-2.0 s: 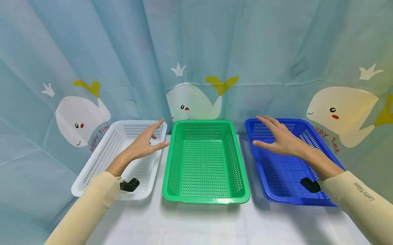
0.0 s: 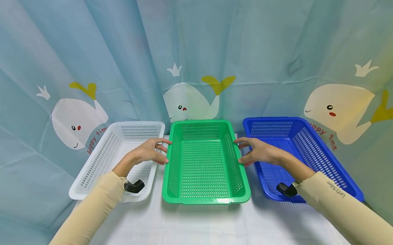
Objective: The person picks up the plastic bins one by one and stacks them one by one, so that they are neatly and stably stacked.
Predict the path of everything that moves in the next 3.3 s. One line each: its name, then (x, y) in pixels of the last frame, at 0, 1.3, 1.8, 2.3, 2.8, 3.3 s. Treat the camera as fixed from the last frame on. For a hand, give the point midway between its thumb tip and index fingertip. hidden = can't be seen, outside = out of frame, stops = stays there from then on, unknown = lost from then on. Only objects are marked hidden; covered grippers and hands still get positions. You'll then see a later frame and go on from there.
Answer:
green plastic basket: (205, 162) (204, 159) (205, 150) (204, 148) (194, 145) (177, 142)
left hand: (178, 152) (176, 148) (174, 139) (172, 137) (160, 132) (143, 130)
right hand: (244, 151) (245, 147) (249, 139) (250, 137) (240, 133) (227, 129)

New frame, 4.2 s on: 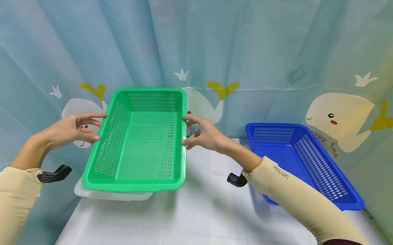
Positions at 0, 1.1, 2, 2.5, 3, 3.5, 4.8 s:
green plastic basket: (141, 140) (121, 147) (124, 156) (125, 158) stops
left hand: (110, 127) (94, 133) (102, 144) (104, 146) stops
right hand: (190, 130) (164, 139) (164, 147) (164, 149) stops

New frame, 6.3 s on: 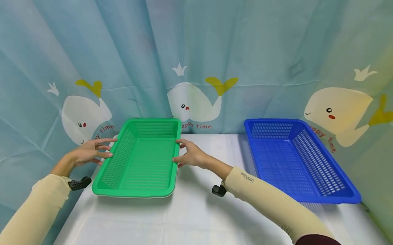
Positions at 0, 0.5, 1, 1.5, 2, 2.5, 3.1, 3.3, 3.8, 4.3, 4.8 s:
green plastic basket: (143, 158) (161, 159) (183, 159) (201, 158) (205, 158) stops
white plastic basket: (133, 197) (154, 198) (180, 198) (200, 198) (205, 198) stops
left hand: (122, 148) (139, 148) (159, 148) (176, 147) (180, 147) (180, 147) (180, 147) (179, 144) (183, 118) (202, 109) (228, 114)
right hand: (181, 151) (200, 151) (222, 151) (240, 151) (244, 151) (244, 150) (244, 151) (244, 146) (251, 120) (263, 110) (285, 113)

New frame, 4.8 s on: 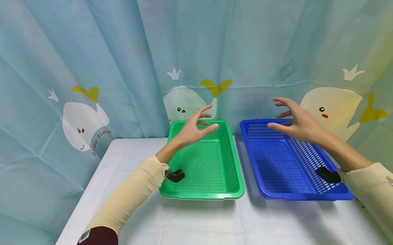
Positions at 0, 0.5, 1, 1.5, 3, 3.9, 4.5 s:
blue plastic basket: (288, 159) (288, 159) (288, 159) (288, 159) (288, 159) (288, 159) (290, 150)
left hand: (222, 115) (246, 123) (265, 131) (267, 134) (260, 147) (260, 147) (259, 137)
right hand: (278, 113) (310, 119) (325, 122) (329, 128) (322, 146) (323, 147) (328, 137)

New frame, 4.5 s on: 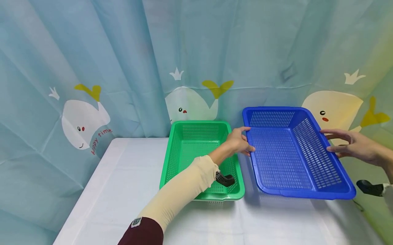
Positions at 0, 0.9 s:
blue plastic basket: (291, 152) (296, 136)
left hand: (261, 139) (260, 121)
right hand: (329, 140) (342, 119)

